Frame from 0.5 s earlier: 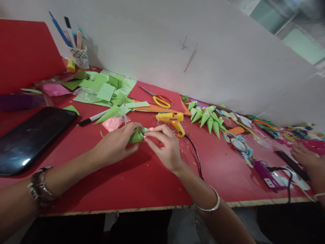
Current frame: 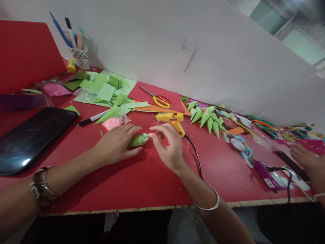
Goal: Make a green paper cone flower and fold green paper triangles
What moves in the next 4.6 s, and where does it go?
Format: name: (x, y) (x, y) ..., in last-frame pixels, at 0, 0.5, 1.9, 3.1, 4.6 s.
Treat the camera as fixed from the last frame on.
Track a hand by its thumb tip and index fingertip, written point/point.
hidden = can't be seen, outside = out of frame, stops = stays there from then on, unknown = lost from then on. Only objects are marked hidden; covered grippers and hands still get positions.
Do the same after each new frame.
green paper cone flower: (138, 140) (136, 140) hidden (141, 139) (137, 130)
small plastic bag of light pink clay: (114, 123) (118, 123) (140, 140) hidden (115, 126)
left hand: (141, 146)/(142, 132) (122, 125)/(117, 117) (139, 142)/(148, 129) (137, 136)/(139, 128) (140, 134)/(141, 124)

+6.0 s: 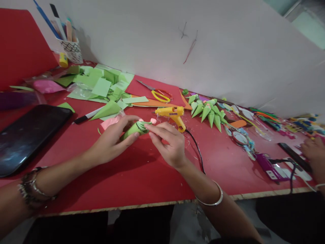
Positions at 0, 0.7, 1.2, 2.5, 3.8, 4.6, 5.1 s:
green paper cone flower: (136, 129) (136, 127) (136, 130) (141, 143) stops
small plastic bag of light pink clay: (110, 123) (110, 123) (110, 123) (126, 121) (140, 141) (124, 121) (117, 122)
left hand: (138, 132)/(140, 122) (138, 131)/(140, 121) (139, 135)/(142, 123) (128, 126)/(128, 118) (139, 141)/(148, 131) (125, 123)/(127, 108) (118, 123)/(118, 111)
right hand: (152, 134)/(142, 125) (154, 131)/(147, 125) (151, 132)/(147, 132) (155, 129)/(148, 128) (139, 144)/(139, 144) (153, 128)/(152, 128) (155, 126)/(148, 131)

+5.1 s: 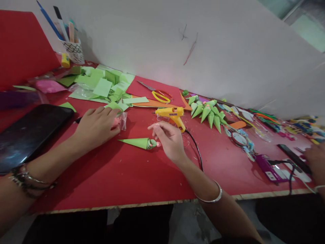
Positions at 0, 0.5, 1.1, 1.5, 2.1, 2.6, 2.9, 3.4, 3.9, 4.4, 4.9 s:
green paper cone flower: (141, 143) (141, 143) (143, 145) (141, 132) (137, 124) (137, 129) (136, 129) (136, 130) (136, 131) (138, 135) (138, 143)
small plastic bag of light pink clay: (118, 122) (111, 122) (111, 122) (111, 122) (111, 122) (111, 122) (111, 122) (111, 122) (111, 122) (111, 122) (114, 122)
left hand: (118, 123)/(118, 111) (133, 135)/(140, 120) (142, 150)/(146, 141) (141, 138)/(141, 136) (139, 127)/(132, 140) (139, 126)/(132, 144) (137, 124)/(132, 144) (136, 122)/(132, 144) (137, 122)/(131, 144) (142, 139)/(129, 142) (122, 127)/(123, 113)
right hand: (154, 126)/(148, 130) (151, 129)/(144, 126) (154, 127)/(148, 123) (163, 121)/(156, 125) (156, 126)/(157, 122) (154, 128)/(150, 126) (153, 129)/(148, 126) (153, 130)/(147, 125) (152, 132)/(147, 127) (163, 126)/(157, 126) (160, 127)/(155, 128)

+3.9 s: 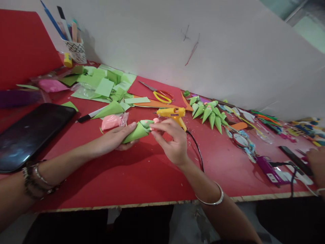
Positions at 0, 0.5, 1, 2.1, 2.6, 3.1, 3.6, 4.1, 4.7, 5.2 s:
green paper cone flower: (139, 131) (140, 135) (142, 142) stops
small plastic bag of light pink clay: (113, 122) (113, 122) (116, 121) (142, 140) (141, 146) (143, 136) (135, 134) (140, 128) (139, 129) (137, 132)
left hand: (138, 122)/(132, 144) (143, 139)/(130, 142) (124, 127)/(125, 113) (144, 145)/(154, 124) (145, 148)/(157, 129) (142, 149)/(153, 124) (134, 137)/(137, 125) (134, 134)/(138, 121) (135, 136)/(141, 125) (136, 137)/(137, 132)
right hand: (153, 132)/(149, 127) (165, 126)/(159, 126) (162, 127)/(157, 128) (140, 145)/(138, 147) (139, 146)/(138, 149) (145, 139)/(143, 142) (141, 137)/(138, 137) (144, 135)/(142, 132) (144, 138)/(138, 137) (143, 139)/(139, 136)

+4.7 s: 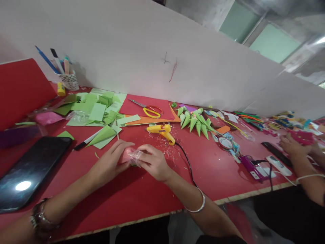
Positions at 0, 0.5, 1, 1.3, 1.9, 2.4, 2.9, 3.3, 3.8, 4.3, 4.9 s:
small plastic bag of light pink clay: (130, 155) (129, 157) (129, 157) (129, 156) (130, 157) (131, 156) (131, 155) (132, 155) (130, 150) (125, 144) (122, 140)
left hand: (129, 158)/(133, 147) (130, 158)/(130, 153) (131, 158)/(130, 155) (132, 157)/(130, 153) (131, 159)/(131, 152) (133, 158)/(131, 152) (132, 158)/(131, 151) (132, 157)/(129, 151) (128, 150)/(126, 142) (127, 145)/(122, 138) (124, 142)/(121, 133)
right hand: (136, 160)/(131, 159) (135, 160)/(132, 157) (137, 159)/(136, 160) (139, 157)/(135, 155) (143, 154)/(138, 156) (142, 154)/(141, 156) (142, 154)/(139, 156) (140, 154)/(138, 155) (143, 148)/(138, 147) (146, 148)/(140, 148) (146, 146)/(143, 145)

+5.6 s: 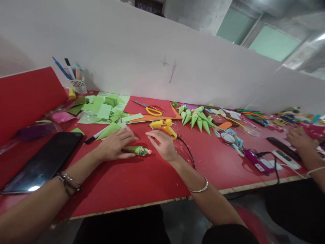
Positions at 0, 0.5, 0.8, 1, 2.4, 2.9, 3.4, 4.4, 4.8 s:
green paper cone flower: (137, 150) (137, 143) (131, 131) (128, 130) (128, 134) (132, 139) stops
left hand: (135, 154)/(139, 141) (137, 148)/(137, 143) (131, 136)/(131, 133) (128, 132)/(128, 140) (136, 143)/(127, 155) (137, 148)/(131, 162) (139, 150)/(131, 162) (137, 150)/(129, 163) (137, 150)/(128, 162)
right hand: (150, 138)/(144, 135) (151, 136)/(149, 136) (157, 132)/(154, 132) (158, 131)/(154, 131) (154, 136)/(152, 135) (147, 141)/(145, 141) (145, 141)/(141, 138) (143, 145)/(142, 142) (143, 144)/(141, 145)

